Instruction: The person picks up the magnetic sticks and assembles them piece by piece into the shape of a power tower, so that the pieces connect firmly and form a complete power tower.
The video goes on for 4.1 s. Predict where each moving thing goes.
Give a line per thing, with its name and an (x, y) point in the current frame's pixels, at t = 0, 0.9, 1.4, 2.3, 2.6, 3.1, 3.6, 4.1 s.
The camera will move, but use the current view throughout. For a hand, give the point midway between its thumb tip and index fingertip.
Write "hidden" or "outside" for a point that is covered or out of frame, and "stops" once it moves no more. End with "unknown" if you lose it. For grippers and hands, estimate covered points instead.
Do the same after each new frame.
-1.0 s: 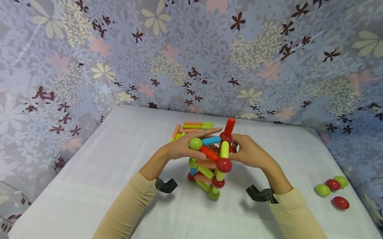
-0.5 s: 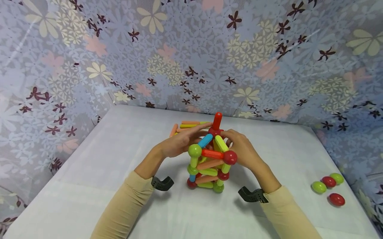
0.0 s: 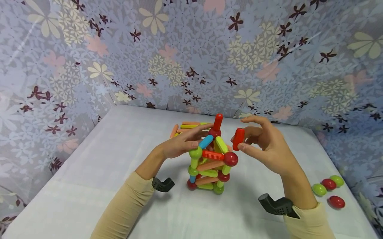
magnetic stick and ball tower: (210, 163) (209, 163) (206, 159) (204, 158) (205, 158) (205, 157) (204, 157) (206, 163)
short red magnetic stick: (239, 139) (235, 147) (230, 128) (223, 121) stops
short lime green magnetic stick: hidden hidden hidden hidden hidden (181, 135) (176, 110) (217, 144)
left hand: (211, 132) (207, 128) (198, 129) (192, 134) (189, 139) (187, 134) (181, 108) (224, 142)
right hand: (243, 135) (234, 156) (233, 140) (224, 141) stops

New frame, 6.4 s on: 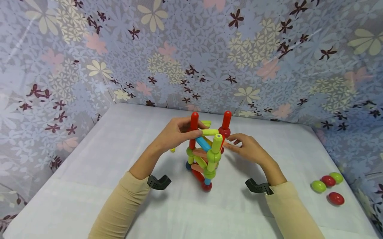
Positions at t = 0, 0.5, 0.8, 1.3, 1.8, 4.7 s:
green magnetic ball: (318, 187) (318, 187) (318, 187) (318, 187) hidden (198, 106)
green magnetic ball: (336, 177) (336, 177) hidden hidden hidden (318, 167)
right hand: (230, 143) (258, 150) (295, 162) (305, 180) unknown

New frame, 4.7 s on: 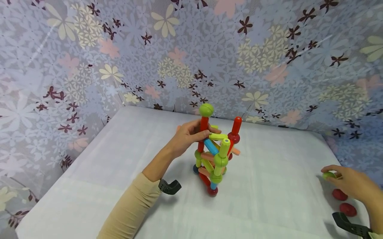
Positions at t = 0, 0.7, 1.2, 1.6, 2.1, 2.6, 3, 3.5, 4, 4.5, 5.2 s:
green magnetic ball: (329, 176) (259, 114) (241, 114) stops
red magnetic ball: (340, 195) (340, 195) (340, 195) (340, 195) (340, 195) (323, 176) (262, 137) (226, 137) stops
long peach magnetic stick: (235, 151) (235, 151) (235, 151) (235, 151) (235, 151) (235, 151) (235, 151) (235, 151) (235, 151) (237, 150) (246, 133)
right hand: (324, 175) (264, 115) (256, 114) (305, 144) unknown

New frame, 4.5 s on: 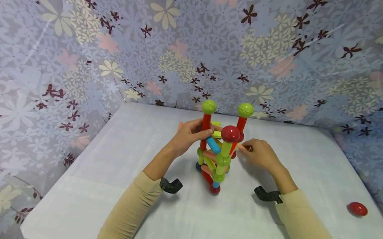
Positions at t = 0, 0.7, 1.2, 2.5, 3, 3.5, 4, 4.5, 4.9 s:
magnetic stick and ball tower: (217, 152) (218, 151) (218, 151) (218, 150) (219, 151) (222, 147) stops
short red magnetic stick: (241, 124) (241, 124) hidden hidden hidden (234, 117) stops
short lime green magnetic stick: (226, 149) (226, 149) (226, 149) (226, 149) (227, 148) (237, 142) (246, 138) stops
green magnetic ball: (245, 110) (245, 110) (245, 110) (245, 110) (246, 109) (240, 102) (235, 99) stops
red magnetic ball: (230, 134) (230, 134) (230, 134) (230, 134) (230, 133) (241, 129) (251, 124) stops
long peach magnetic stick: (241, 147) (251, 131) (241, 129) (240, 127) (239, 127) (237, 122) stops
left hand: (217, 130) (219, 130) (219, 129) (219, 130) (220, 131) (216, 132) (210, 131) (194, 140) (193, 141)
right hand: (243, 147) (254, 132) (241, 134) (250, 135) (233, 171) (235, 164) (240, 158) stops

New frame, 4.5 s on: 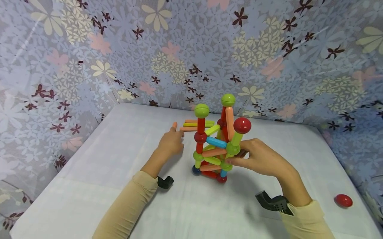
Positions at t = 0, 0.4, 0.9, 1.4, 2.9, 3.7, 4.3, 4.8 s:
short red magnetic stick: (224, 115) (224, 115) (224, 115) (224, 115) (223, 114) (206, 118) stops
short lime green magnetic stick: (237, 139) (237, 139) (237, 139) (237, 139) (238, 137) (240, 119) stops
green magnetic ball: (202, 111) (202, 111) (202, 111) (202, 111) (202, 111) (226, 127) (226, 127) (231, 127)
green magnetic ball: (228, 100) (228, 100) (228, 100) (228, 100) (227, 100) (208, 104) stops
red magnetic ball: (242, 125) (242, 125) (242, 125) (242, 125) (244, 123) (246, 106) stops
long peach magnetic stick: (230, 123) (230, 123) (230, 123) (230, 123) (230, 123) (220, 115) stops
long yellow magnetic stick: (179, 146) (181, 144) (183, 143) (187, 142) (191, 153) (193, 166) (191, 149) (194, 145)
left hand: (188, 140) (187, 141) (189, 144) (196, 137) (205, 144) (203, 164) (200, 144) (203, 139)
right hand: (231, 160) (232, 160) (231, 159) (231, 160) (233, 159) (234, 145) (238, 142) (237, 138)

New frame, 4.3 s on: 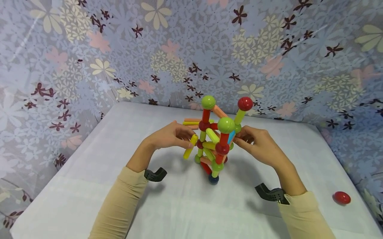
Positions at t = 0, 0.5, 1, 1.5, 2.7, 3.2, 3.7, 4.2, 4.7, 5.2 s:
short red magnetic stick: (206, 116) (206, 116) (205, 125) stops
short lime green magnetic stick: (240, 117) (239, 114) (233, 114) stops
green magnetic ball: (226, 125) (230, 125) (243, 129) stops
green magnetic ball: (208, 102) (208, 103) (207, 112) stops
red magnetic ball: (245, 104) (243, 102) (237, 101) stops
long yellow magnetic stick: (190, 147) (194, 143) (193, 146) (195, 135) (247, 123) (255, 121) (244, 123) (240, 120) (237, 120) (236, 122)
left hand: (200, 142) (203, 137) (202, 139) (201, 127) (206, 122) (212, 133) stops
right hand: (238, 140) (236, 136) (235, 139) (236, 140) (247, 124) (262, 114) (252, 119) (248, 120) (245, 122) (244, 123)

